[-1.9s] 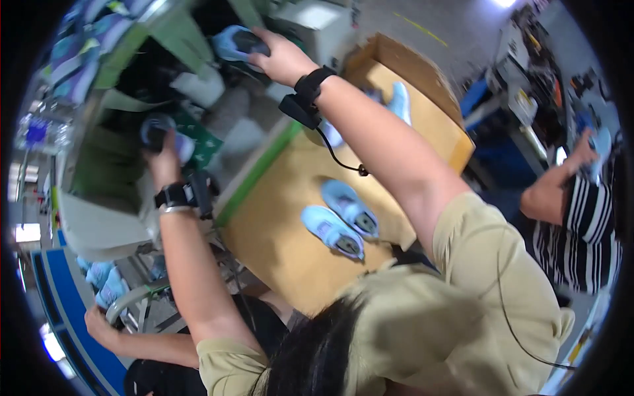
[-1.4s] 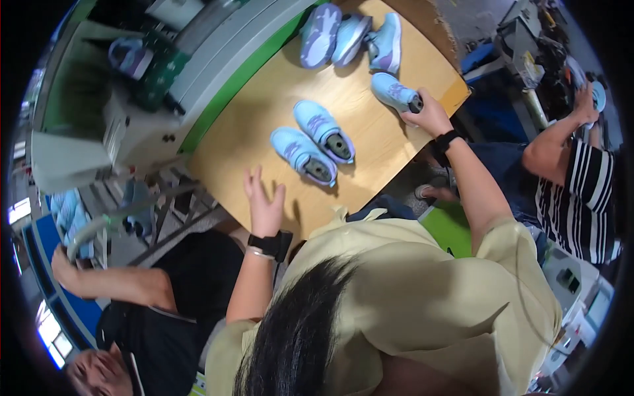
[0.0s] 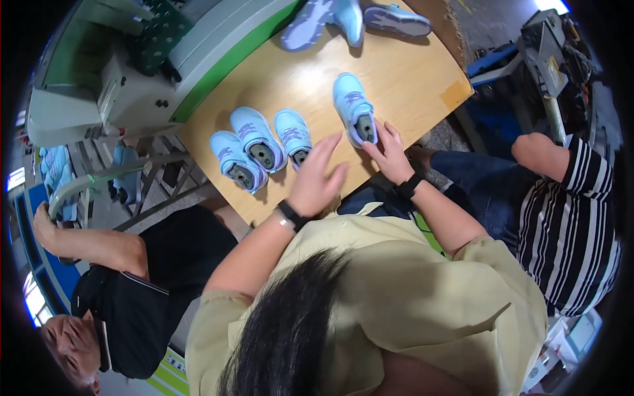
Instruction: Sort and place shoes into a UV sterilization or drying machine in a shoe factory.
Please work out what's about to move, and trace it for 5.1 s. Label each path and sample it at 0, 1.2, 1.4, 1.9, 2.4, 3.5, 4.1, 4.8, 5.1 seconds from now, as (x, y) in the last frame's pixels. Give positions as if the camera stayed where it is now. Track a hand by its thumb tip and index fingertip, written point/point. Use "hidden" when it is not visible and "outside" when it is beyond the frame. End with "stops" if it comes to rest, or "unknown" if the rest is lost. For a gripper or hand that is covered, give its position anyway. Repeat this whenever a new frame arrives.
light blue sneaker: (236, 161) (236, 161) (236, 161) (236, 161) (236, 161) outside outside stops
light blue sneaker: (258, 139) outside outside outside hidden hidden hidden hidden hidden
light blue sneaker: (307, 24) (307, 24) (307, 24) (307, 24) (307, 24) (307, 24) (307, 24) (291, 30) (236, 113)
light blue sneaker: (354, 109) (149, 23) (137, 24) (137, 24) hidden hidden hidden hidden hidden
light blue sneaker: (396, 20) (396, 20) (396, 20) (405, 38) (220, 210) (142, 17) (133, 17) stops
light blue sneaker: hidden hidden hidden hidden hidden outside outside (371, 59) (337, 126)
left hand: (346, 168)/(337, 136) (165, 25)/(132, 36) (212, 95)/(184, 74) (236, 176)/(221, 161) (226, 234)/(207, 208) (159, 15)/(131, 28) outside (290, 57)/(279, 40) (233, 136)/(230, 119)
right hand: (363, 148)/(374, 121) outside outside (403, 56)/(413, 50) (248, 184)/(225, 138) outside outside (385, 84)/(386, 59) (347, 39)/(359, 14)

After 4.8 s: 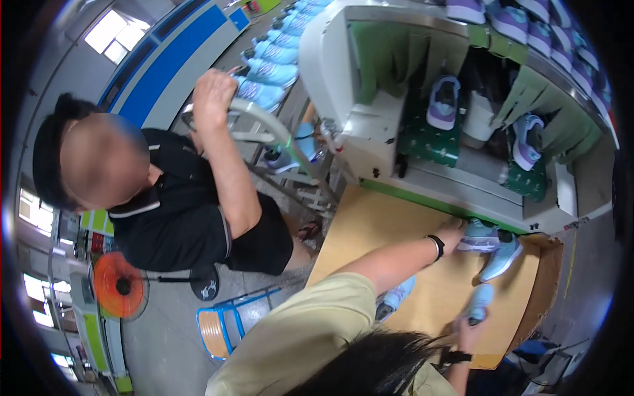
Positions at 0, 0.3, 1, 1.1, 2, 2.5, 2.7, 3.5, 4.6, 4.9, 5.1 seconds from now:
light blue sneaker: (396, 295) (396, 295) (396, 295) (396, 295) (396, 295) (396, 295) (396, 295) (379, 274) stops
light blue sneaker: (477, 236) (401, 239) (396, 247) (396, 247) (419, 233) hidden hidden hidden (521, 120) stops
light blue sneaker: (501, 257) (506, 260) (422, 297) (412, 290) (385, 234) (458, 102) (457, 82) stops
light blue sneaker: (480, 302) (422, 314) stops
light blue sneaker: hidden hidden (469, 302) (469, 302) (469, 302) (469, 302) (469, 302) (414, 333) (407, 337) (455, 342) (471, 329)
left hand: (455, 242)/(464, 224) (376, 238)/(389, 228) (381, 225)/(384, 210) (384, 285)/(397, 242) (388, 263)/(377, 221) (481, 141)/(465, 104) (400, 243)/(408, 218) (359, 293)/(370, 271) (378, 316)/(400, 306) (434, 313)/(448, 292) (431, 337)/(447, 292)
right hand: (466, 318)/(485, 305) (487, 271)/(510, 266) (459, 285)/(462, 277) (448, 277)/(449, 270) (414, 254)/(442, 235) (535, 188)/(555, 172) (490, 297)/(490, 267) (406, 318)/(427, 307) (399, 328)/(423, 329) (429, 333)/(448, 337) (432, 324)/(454, 320)

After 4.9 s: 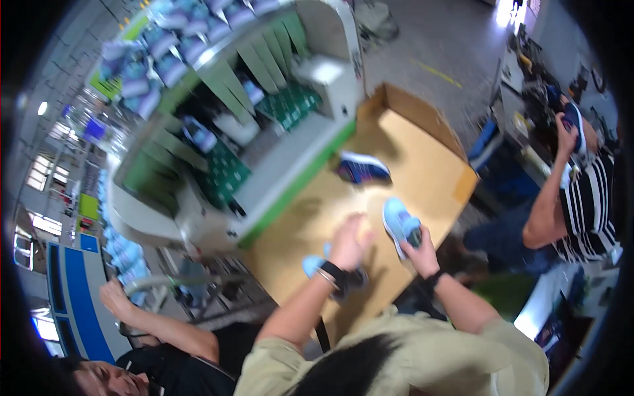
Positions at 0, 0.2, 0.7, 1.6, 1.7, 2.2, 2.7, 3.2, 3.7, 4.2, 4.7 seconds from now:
light blue sneaker: (376, 246) (376, 246) (345, 254) (345, 262) stops
light blue sneaker: (401, 226) (383, 210) (280, 293) (290, 275) (289, 275) (298, 270) (286, 285) (303, 291) stops
navy and pink sneaker: hidden hidden hidden (382, 215) (382, 215) (382, 215) (382, 215) (382, 215) (382, 215) (367, 252) (375, 264)
left hand: (375, 235)/(363, 216) (403, 244)/(366, 216) (305, 293)/(279, 285) (299, 277)/(274, 270) (303, 274)/(278, 268) (335, 277)/(327, 257) (300, 288)/(276, 276) (318, 294)/(293, 283) (323, 296)/(297, 286) (321, 303)/(294, 293) (326, 305)/(289, 290)
right hand: (402, 243)/(416, 224) (387, 240)/(396, 216) (341, 274)/(333, 252) (414, 331)/(417, 326) (416, 336)/(419, 331) (387, 375)/(388, 374) (409, 360)/(409, 362) (421, 289)/(422, 283) (376, 212)/(393, 192) (384, 252)/(376, 232) (378, 265)/(385, 237)

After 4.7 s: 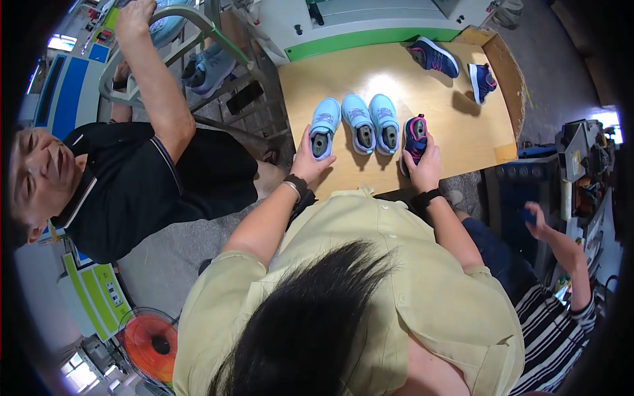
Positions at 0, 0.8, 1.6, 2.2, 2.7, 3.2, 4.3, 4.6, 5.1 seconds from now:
light blue sneaker: (323, 127) (325, 125) (323, 127) outside outside outside stops
navy and pink sneaker: (481, 82) (481, 82) (481, 82) (481, 82) (481, 82) (481, 82) (481, 82) (452, 101) (460, 140)
left hand: (334, 159)/(307, 125) (333, 148)/(311, 125) (331, 140)/(314, 124) outside outside (338, 112)/(333, 87) (323, 167)/(317, 138) (324, 168)/(319, 139) (327, 152)/(315, 124)
right hand: (406, 152)/(428, 131) (406, 152)/(430, 131) (406, 156)/(430, 136) (401, 155)/(426, 136) (400, 155)/(426, 136) (413, 152)/(426, 131) (416, 159)/(420, 136) (456, 119)/(465, 107) (444, 141)/(468, 127)

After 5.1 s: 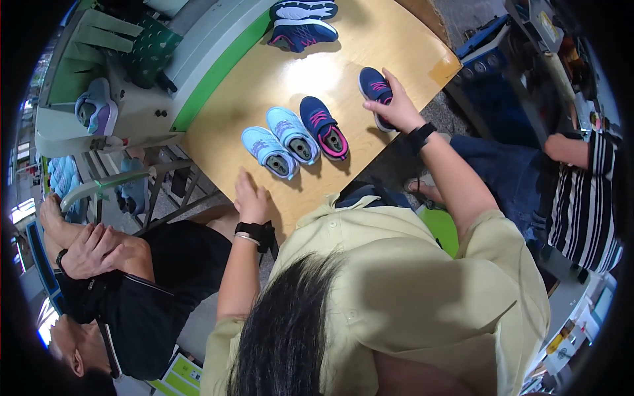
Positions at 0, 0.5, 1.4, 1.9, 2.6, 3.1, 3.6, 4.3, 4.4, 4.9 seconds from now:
navy and pink sneaker: (302, 35) (302, 35) (302, 35) (302, 35) (302, 35) (268, 73) (242, 102) (152, 48) (136, 53) (136, 36)
navy and pink sneaker: (324, 128) (321, 123) (307, 102) (343, 115) (136, 40) (134, 48) hidden hidden hidden hidden
navy and pink sneaker: (377, 96) (375, 99) (343, 109) (374, 111) hidden hidden hidden hidden hidden hidden
navy and pink sneaker: (302, 11) (302, 11) (302, 11) (302, 11) (302, 11) (302, 11) (271, 81) outside outside outside
navy and pink sneaker: hidden hidden outside outside outside outside outside outside outside (335, 9)
left hand: (266, 186)/(241, 169) (348, 151)/(324, 107) (330, 108)/(297, 86) (350, 123)/(330, 103) (147, 35)/(115, 45) (272, 90)/(250, 72) (265, 128)/(234, 107) (171, 51)/(133, 59) (144, 49)/(117, 64) (253, 89)/(240, 62)
right hand: (366, 103)/(385, 70) (370, 127)/(389, 100) (336, 124)/(351, 106) (369, 129)/(389, 103) outside (290, 34)/(291, 19) (281, 90)/(293, 69) outside outside (353, 16)/(349, 1)

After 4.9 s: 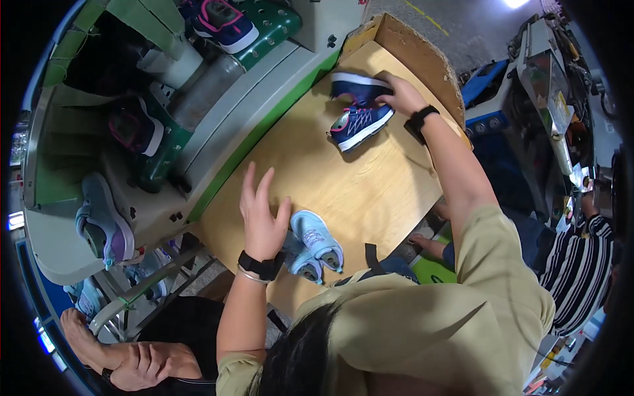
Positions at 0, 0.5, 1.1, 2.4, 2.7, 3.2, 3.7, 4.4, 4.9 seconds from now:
navy and pink sneaker: (360, 87) (282, 155) (247, 207) (146, 113) hidden hidden hidden hidden hidden
navy and pink sneaker: (361, 126) (345, 151) (282, 178) (250, 28) hidden hidden hidden hidden hidden
navy and pink sneaker: hidden hidden hidden (349, 120) (335, 157) (328, 198) (343, 238) hidden hidden
left hand: (284, 201)/(268, 170) (301, 175)/(288, 167) (277, 232)/(238, 207) (305, 272)/(277, 254) (328, 261)/(299, 233) (339, 261)/(319, 236) (350, 311)/(369, 301) (397, 388)/(401, 380) (403, 395)/(420, 382)
right hand: (378, 98)/(375, 78) (343, 191)/(343, 152) (286, 215)/(291, 167) (352, 77)/(375, 51) (346, 169)/(331, 135) (332, 213)/(326, 184) (392, 317)/(395, 310) outside (412, 388)/(421, 389)

